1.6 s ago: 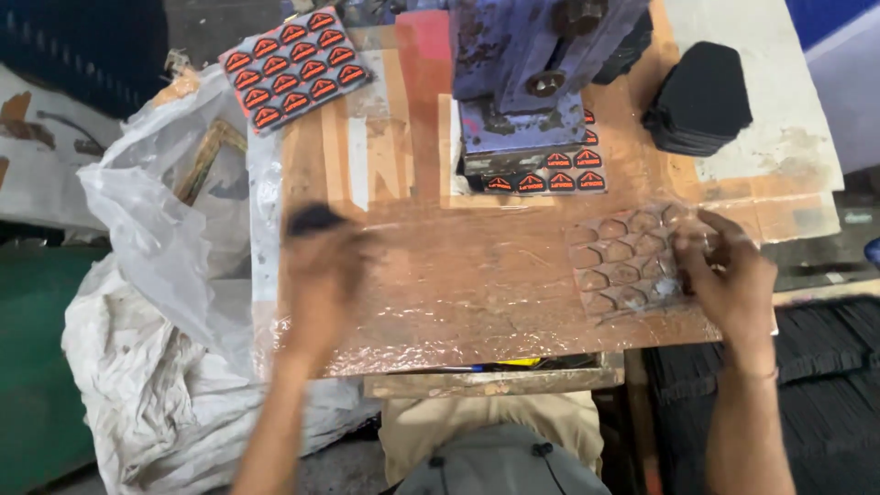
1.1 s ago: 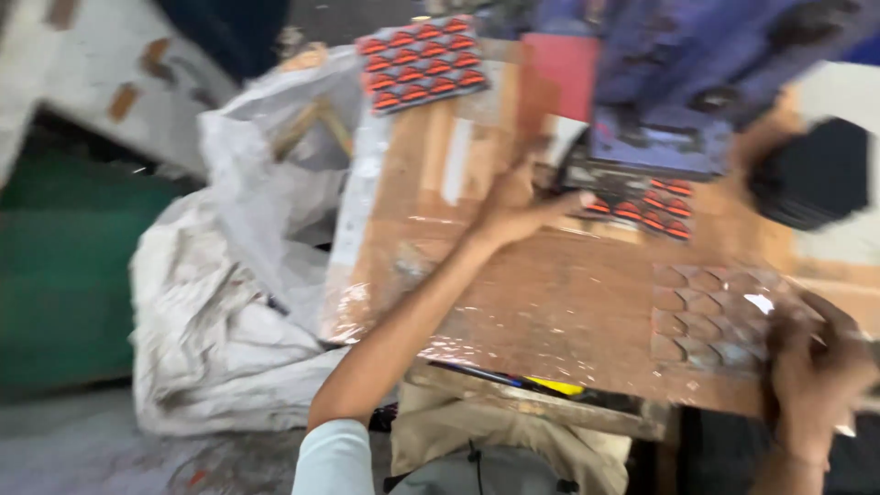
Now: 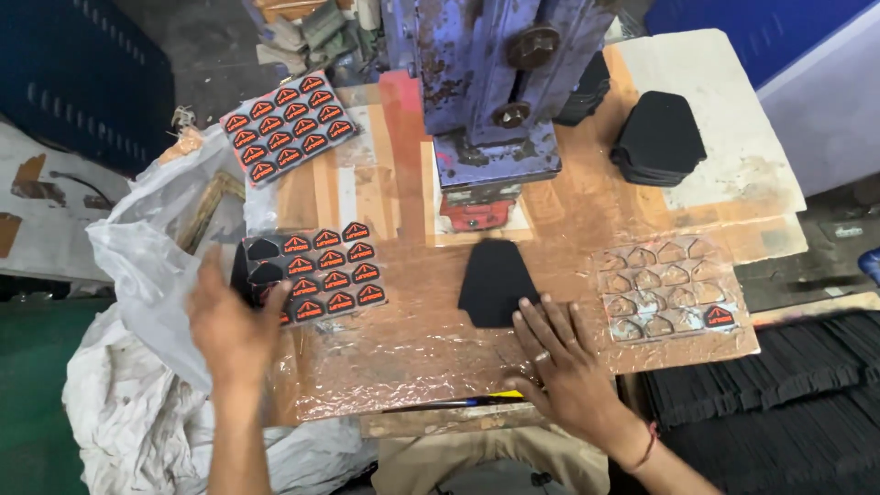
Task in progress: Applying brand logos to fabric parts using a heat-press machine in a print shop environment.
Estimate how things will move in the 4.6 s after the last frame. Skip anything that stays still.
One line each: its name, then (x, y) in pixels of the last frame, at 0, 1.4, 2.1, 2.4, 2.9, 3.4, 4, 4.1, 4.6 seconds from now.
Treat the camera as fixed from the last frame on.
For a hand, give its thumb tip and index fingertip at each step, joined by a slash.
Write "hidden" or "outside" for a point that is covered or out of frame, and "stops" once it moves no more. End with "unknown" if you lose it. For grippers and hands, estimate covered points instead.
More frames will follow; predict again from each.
nearly empty clear logo sheet: (667, 289) (675, 296) (439, 187) (426, 191) (414, 189) stops
partly used orange logo sheet: (315, 275) (309, 274) (309, 274) (309, 274) (309, 274) (309, 274) (309, 274) (309, 274) (309, 334)
black fabric piece: (256, 272) (251, 282) (251, 282) (251, 282) (251, 282) (251, 282) (251, 282) (251, 282) (263, 366)
black fabric piece: (496, 283) (479, 211) stops
left hand: (295, 283)/(232, 253) (473, 267)/(459, 220) (479, 272)/(459, 222) (482, 274)/(454, 215) (480, 278)/(452, 212) (482, 276)/(450, 210) (463, 278)/(445, 220) (433, 275)/(413, 227) (293, 368)/(260, 349)
right hand: (510, 364)/(517, 309) (658, 333)/(651, 312) (501, 198)/(505, 195) (487, 207)/(498, 212) (496, 247)/(497, 211) (496, 251)/(496, 210) (508, 261)/(504, 224) (523, 271)/(519, 240) (522, 350)/(534, 283)

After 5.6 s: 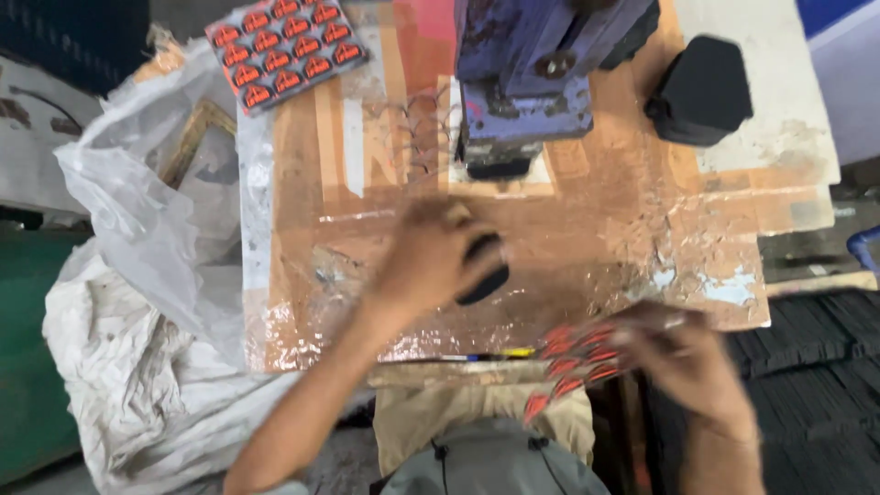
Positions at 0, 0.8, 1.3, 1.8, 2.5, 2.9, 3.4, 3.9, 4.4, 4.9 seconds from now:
nearly empty clear logo sheet: (429, 138) (439, 131) (414, 197) (278, 226) stops
partly used orange logo sheet: (584, 360) (689, 255) (698, 256) (698, 256) (698, 256) (698, 256) (742, 282) (519, 217) (563, 124) (572, 125)
black fabric piece: (498, 166) (506, 163) (458, 215) (308, 215) (318, 217) stops
black fabric piece: (707, 84) (707, 84) (710, 94) (501, 221) (502, 172) stops
left hand: (506, 255)/(488, 250) (479, 207)/(497, 174) (432, 262)/(453, 238) (403, 267)/(392, 219) (485, 225)/(475, 174) (485, 223)/(475, 173) (485, 226)/(473, 177) (482, 236)/(476, 171) (488, 221)/(471, 163) (492, 222)/(477, 164)
right hand: (619, 340)/(617, 336) (725, 248)/(747, 233) (711, 150)/(725, 117) (506, 318)/(525, 249) (515, 232)/(524, 169) (515, 228)/(524, 170) (753, 292)/(777, 297) (575, 229)/(578, 192) (584, 136)/(582, 117) (586, 130)/(585, 122)

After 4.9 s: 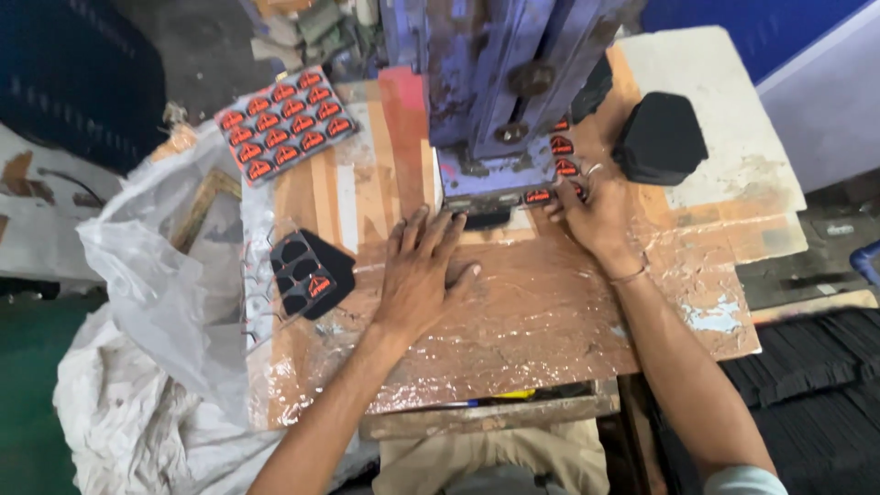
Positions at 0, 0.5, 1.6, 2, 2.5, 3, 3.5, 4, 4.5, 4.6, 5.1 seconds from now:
nearly empty clear logo sheet: (282, 282) (323, 290) (432, 315) (431, 315) hidden hidden hidden hidden hidden hidden hidden
partly used orange logo sheet: (543, 172) (539, 187) (539, 187) (539, 187) (539, 187) (539, 187) (539, 187) (548, 173) (459, 244) (418, 256) (324, 260)
full orange logo sheet: (286, 124) (286, 124) (286, 124) (286, 124) (286, 124) (286, 124) (458, 284) (652, 268) stops
black fabric piece: (314, 272) (354, 293) (446, 303) (443, 294) (429, 286) hidden hidden hidden hidden hidden hidden
black fabric piece: (485, 217) (485, 217) (485, 217) (485, 217) (485, 217) (485, 217) (485, 217) (491, 209) (411, 265) (371, 283) (280, 282)
black fabric piece: (664, 132) (664, 132) (664, 132) (664, 132) (664, 132) (664, 132) (664, 132) (664, 132) (655, 128) (561, 221) (476, 210)
left hand: (476, 268)/(457, 216) (361, 275)/(348, 265) (430, 263)/(439, 249) (449, 278)/(436, 266) (465, 333)/(480, 307) (275, 210)/(240, 171) (434, 343)/(449, 316) (479, 210)/(448, 150) (415, 279)/(402, 253) (376, 297)/(360, 272) (467, 252)/(448, 202)
right hand: (557, 176)/(556, 168) (570, 284)/(563, 265) (469, 309)/(465, 300) (487, 357)/(463, 344) (408, 490)/(408, 482) (468, 416)/(459, 388) (553, 328)/(545, 299) (690, 235)/(729, 194) (669, 193)/(669, 183) (590, 289)/(584, 270) (490, 271)/(500, 210)

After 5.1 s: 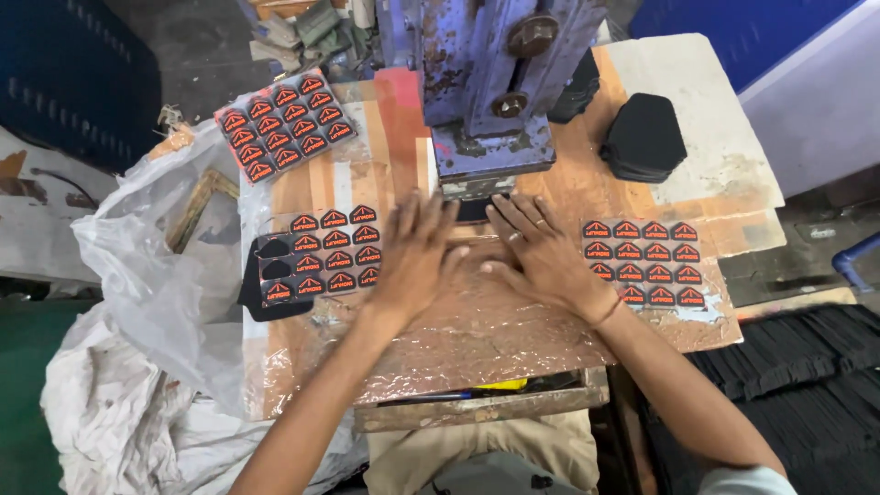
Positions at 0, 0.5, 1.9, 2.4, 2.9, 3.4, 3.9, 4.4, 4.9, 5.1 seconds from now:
partly used orange logo sheet: (320, 256) (320, 256) (320, 256) (320, 256) (316, 296) (379, 324) (474, 280) (630, 271) (630, 257) (635, 255)
full orange logo sheet: (643, 264) (643, 264) (524, 224) stops
black fabric piece: (275, 278) (275, 278) (275, 278) (275, 278) (262, 326) (319, 344) (421, 278) (432, 266) (192, 272) hidden
left hand: (462, 248)/(444, 199) (466, 258)/(453, 215) (469, 267)/(459, 219) (449, 272)/(429, 221) (272, 331)/(251, 322) (333, 361)/(321, 328) (430, 294)/(418, 243) (434, 310)/(404, 218) (212, 291)/(188, 264) (289, 248)/(256, 217)
right hand: (485, 267)/(494, 207) (503, 255)/(505, 221) (553, 218)/(556, 198) (577, 244)/(584, 216) (624, 358)/(608, 352) (667, 363)/(670, 366) (513, 302)/(516, 268) (646, 281)/(654, 276) (661, 252)/(679, 240) (664, 250)/(683, 236)

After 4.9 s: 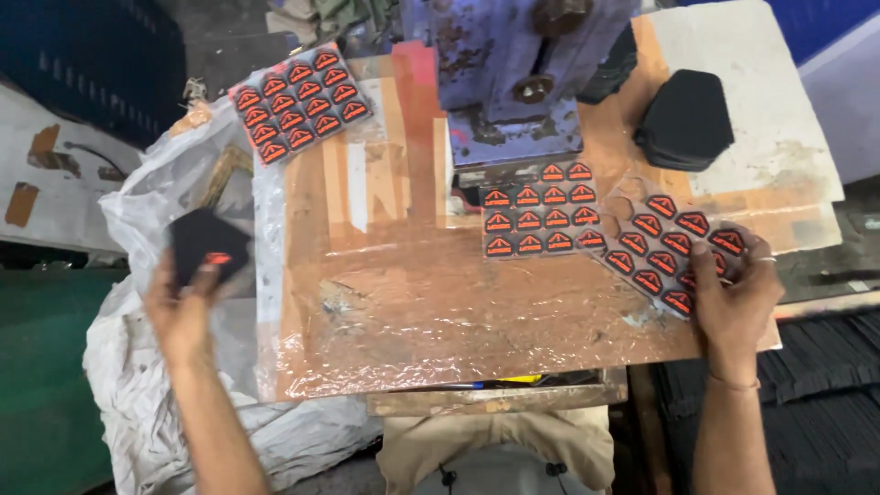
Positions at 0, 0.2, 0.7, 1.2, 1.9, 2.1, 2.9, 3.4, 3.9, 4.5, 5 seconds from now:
partly used orange logo sheet: (663, 247) (669, 245) (700, 260) (700, 260) (700, 260) (700, 260) (513, 241) (511, 212) stops
full orange logo sheet: (540, 213) (540, 213) (549, 203) (364, 300) (323, 270) (323, 270) (323, 270) (323, 270) (323, 270) (334, 282) (474, 356)
black fabric piece: (484, 195) (484, 195) (499, 188) (295, 252) (272, 227) (272, 227) (272, 227) (272, 227) (272, 227) (281, 228) (410, 323)
black fabric piece: (689, 114) (689, 114) (689, 114) (682, 111) (491, 196) stops
left hand: (227, 269)/(204, 242) (301, 229)/(267, 197) (496, 188)/(485, 148) (311, 269)/(294, 247) (482, 242)/(472, 193) (481, 248)/(473, 198) (473, 254)/(469, 202) (463, 245)/(464, 199) (463, 246)/(464, 200) (309, 240)/(275, 212) (418, 336)/(411, 305)
right hand: (698, 243)/(720, 230) (702, 241)/(725, 225) (719, 200)/(772, 151) (667, 209)/(667, 189) (508, 245)/(514, 189) (510, 242)/(514, 192) (593, 259)/(585, 241) (559, 214)/(565, 168) (564, 213)/(569, 167) (605, 272)/(608, 234) (511, 332)/(524, 272)

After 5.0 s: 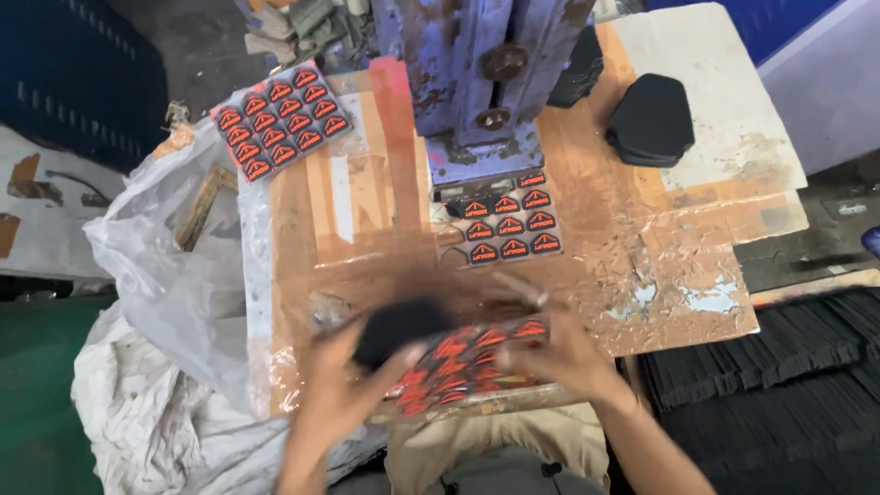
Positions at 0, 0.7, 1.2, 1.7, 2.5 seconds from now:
partly used orange logo sheet: (495, 221) (495, 221) (495, 221) (495, 228) (336, 312)
full orange logo sheet: (465, 363) (543, 350) (636, 276) (666, 277) (666, 277)
black fabric piece: (401, 334) (448, 263) (220, 245) hidden hidden
black fabric piece: (470, 208) (470, 208) (470, 208) (468, 208) (299, 261)
black fabric piece: (653, 114) (653, 114) (653, 114) (653, 114) (501, 272)
left hand: (409, 346)/(402, 316) (454, 258)/(451, 234) (227, 264)/(168, 251) (479, 207)/(464, 172) (324, 299)/(298, 262)
right hand: (500, 338)/(509, 279) (579, 327)/(574, 316) (682, 242)/(697, 227) (694, 220)/(733, 185) (537, 351)/(539, 298)

